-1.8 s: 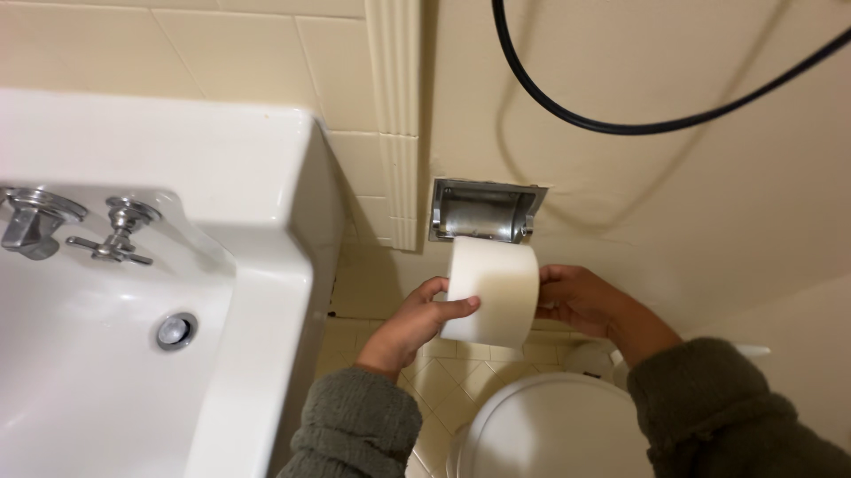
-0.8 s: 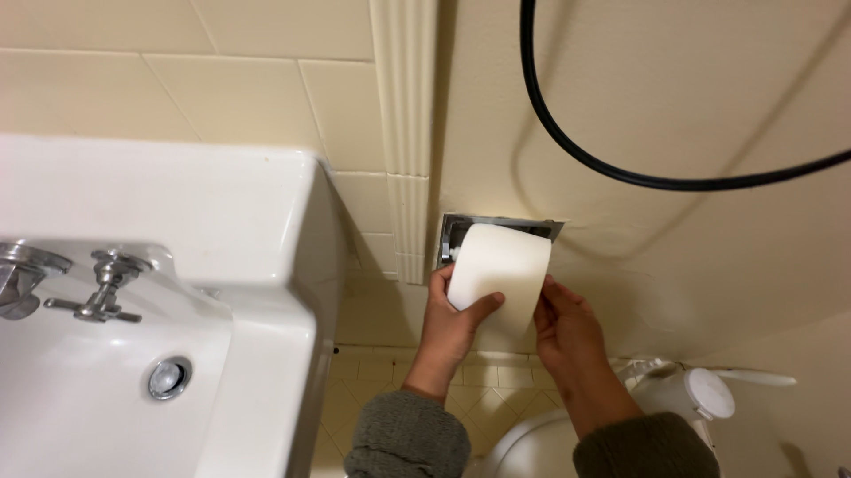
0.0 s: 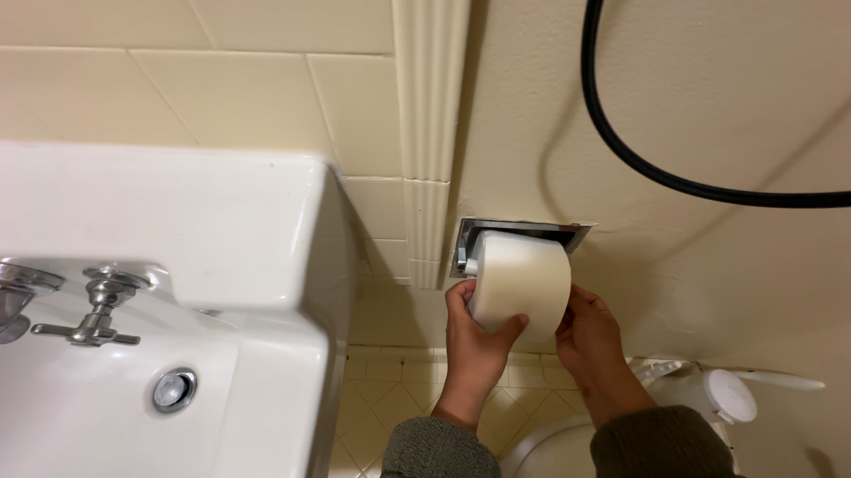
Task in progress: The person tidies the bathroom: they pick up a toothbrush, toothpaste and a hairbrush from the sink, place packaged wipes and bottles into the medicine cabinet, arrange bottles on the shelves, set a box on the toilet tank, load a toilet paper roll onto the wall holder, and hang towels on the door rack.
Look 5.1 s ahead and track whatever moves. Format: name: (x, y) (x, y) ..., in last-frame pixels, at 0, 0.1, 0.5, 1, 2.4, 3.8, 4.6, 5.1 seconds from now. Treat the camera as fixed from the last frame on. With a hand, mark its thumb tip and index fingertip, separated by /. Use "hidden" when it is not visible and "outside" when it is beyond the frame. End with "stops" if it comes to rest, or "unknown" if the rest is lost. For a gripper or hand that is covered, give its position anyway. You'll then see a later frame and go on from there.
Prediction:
left hand: (525, 314)/(478, 284) (521, 310)/(476, 280) (508, 302)/(465, 273) (513, 300)/(468, 272) (503, 304)/(479, 275) (509, 292)/(478, 265) (508, 285)/(482, 269) (478, 271)/(472, 273)
right hand: (574, 289)/(571, 285) (572, 286)/(568, 279) (551, 281)/(550, 275) (553, 274)/(544, 273) (560, 237)/(555, 267) (556, 274)/(559, 269) (560, 255)/(548, 277) (559, 263)/(540, 279)

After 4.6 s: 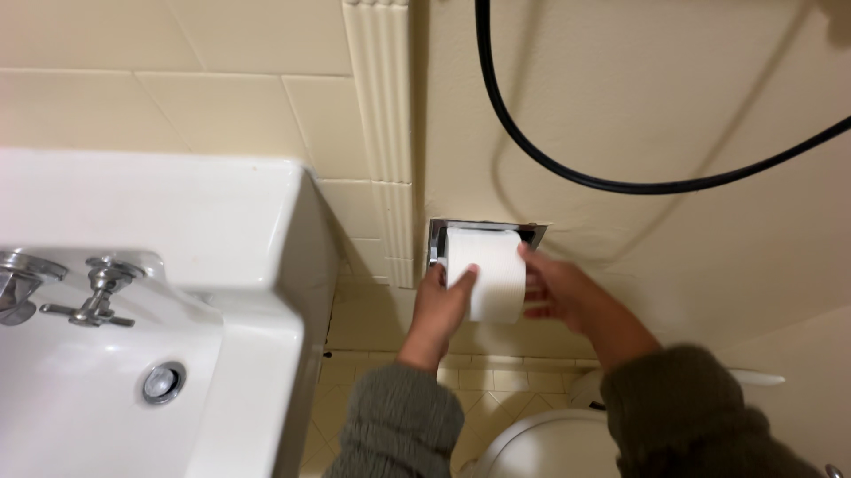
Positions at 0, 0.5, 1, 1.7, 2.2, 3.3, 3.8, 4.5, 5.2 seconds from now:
white toilet paper roll: (484, 274) (479, 272) (481, 272) (486, 275) (490, 276) (491, 275) (484, 296) (484, 296) hidden
left hand: (476, 281)/(455, 268) (447, 266)/(444, 270) (474, 274)/(441, 260) (475, 291)/(444, 268) (472, 267)/(453, 266) (466, 303)/(449, 280) (464, 327)/(442, 301) unknown
right hand: (523, 253)/(515, 274) (521, 259)/(507, 276) (518, 287)/(524, 272) (522, 229)/(518, 258) (513, 253)/(523, 263) (520, 297)/(519, 295) (528, 290)/(535, 278) unknown

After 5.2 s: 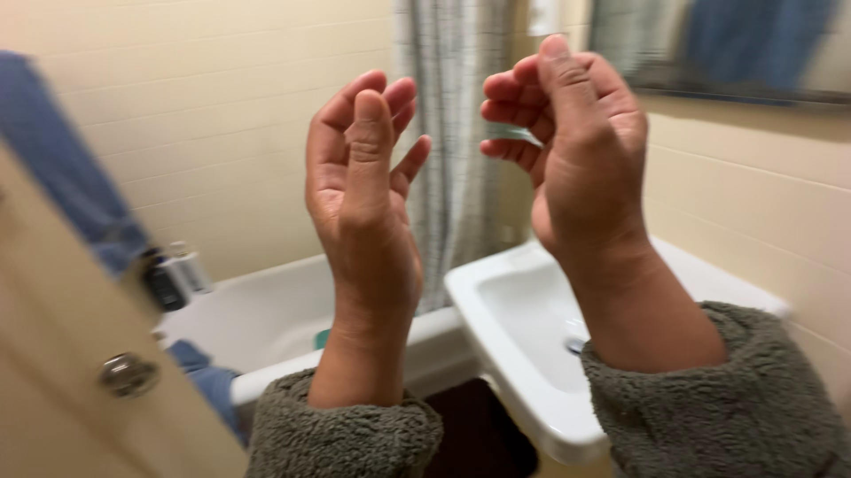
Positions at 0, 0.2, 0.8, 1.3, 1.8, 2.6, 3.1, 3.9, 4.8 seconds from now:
blue bath towel: (206, 378) (206, 378) (206, 378) (206, 378) (206, 378) (192, 407) (196, 428) (167, 272) (261, 133)
left hand: (365, 101)/(379, 81) (269, 81)/(295, 60) (133, 123)/(157, 117) (155, 248)/(159, 254) (174, 329)/(169, 343) (215, 359)/(197, 355) (206, 373)/(204, 374) (112, 232)/(96, 230) (157, 113)/(114, 82)
right hand: (562, 47)/(527, 84) (444, 41)/(425, 73) (253, 102)/(243, 119) (216, 183)/(215, 197) (189, 239)/(191, 249) (184, 267)/(186, 279) (200, 278)/(203, 290) (210, 258)/(200, 261) (265, 64)/(254, 63)

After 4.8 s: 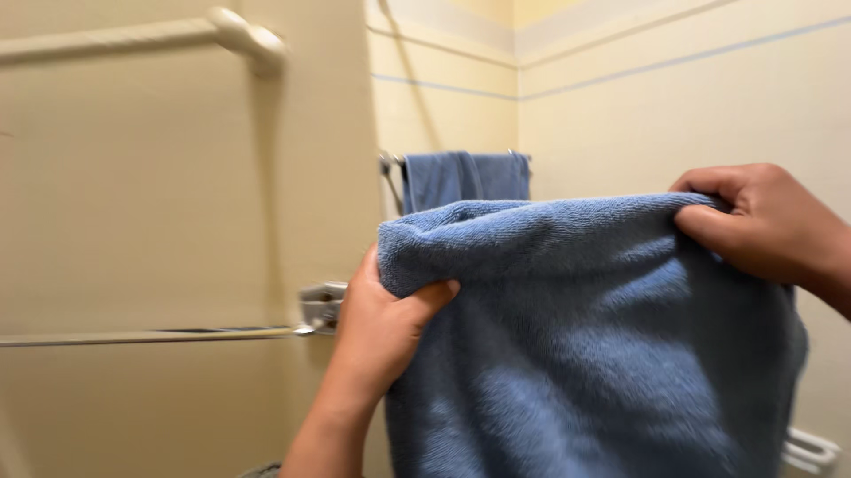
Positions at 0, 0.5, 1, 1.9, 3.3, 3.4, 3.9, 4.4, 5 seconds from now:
blue bath towel: (585, 339) (214, 374) (134, 309) (95, 212) (186, 179) (194, 188) (167, 186) (129, 200) (213, 189)
left hand: (453, 283)/(437, 239) (33, 283)/(21, 213) (4, 234)/(5, 203) (11, 169)/(15, 141) (122, 51)/(114, 73) (117, 56)/(113, 62) (107, 60)/(125, 77) (46, 119)/(52, 128) (56, 60)/(76, 75)
right hand: (684, 216)/(668, 210) (439, 221)/(456, 199) (299, 140)/(328, 116) (290, 75)/(284, 65) (213, 33)/(283, 66) (211, 46)/(281, 76) (239, 59)/(304, 38) (247, 115)/(282, 107) (317, 32)/(360, 27)

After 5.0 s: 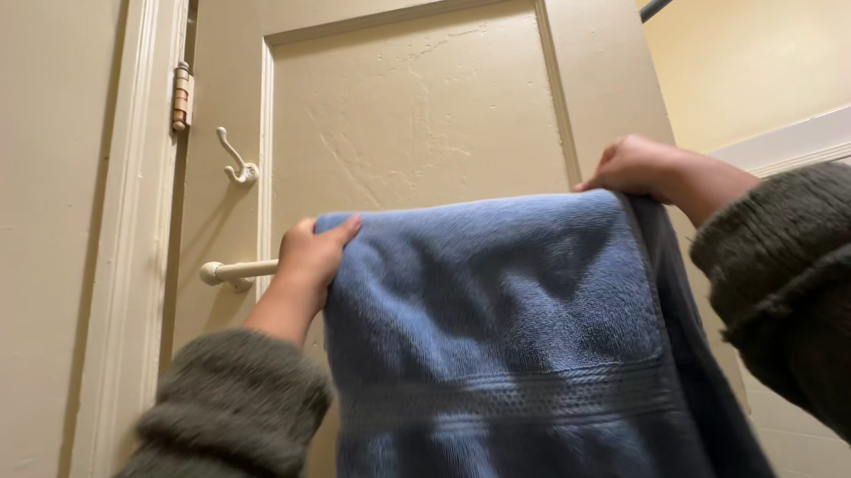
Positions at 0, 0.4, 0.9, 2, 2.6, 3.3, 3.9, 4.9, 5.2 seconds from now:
blue bath towel: (505, 339) (497, 360) (492, 369) (494, 367) (503, 383) stops
left hand: (357, 224)/(347, 235) (376, 326)/(386, 340) (380, 398)/(379, 406) (382, 338)/(328, 338) (676, 383)/(736, 368) outside outside outside outside
right hand: (569, 193)/(595, 187) (590, 274)/(648, 223) (598, 321)/(622, 301) (539, 331)/(549, 265) outside/(819, 335) outside outside outside outside

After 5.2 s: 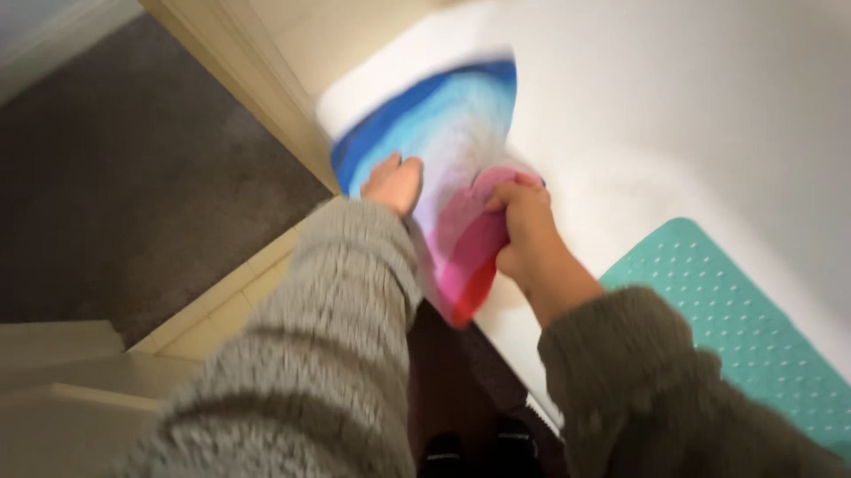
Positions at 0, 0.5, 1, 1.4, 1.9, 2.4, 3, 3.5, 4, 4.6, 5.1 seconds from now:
multicolored striped towel: (439, 179) outside hidden hidden hidden hidden hidden hidden hidden hidden hidden
left hand: (420, 157)/(394, 148) (517, 89)/(625, 120) unknown

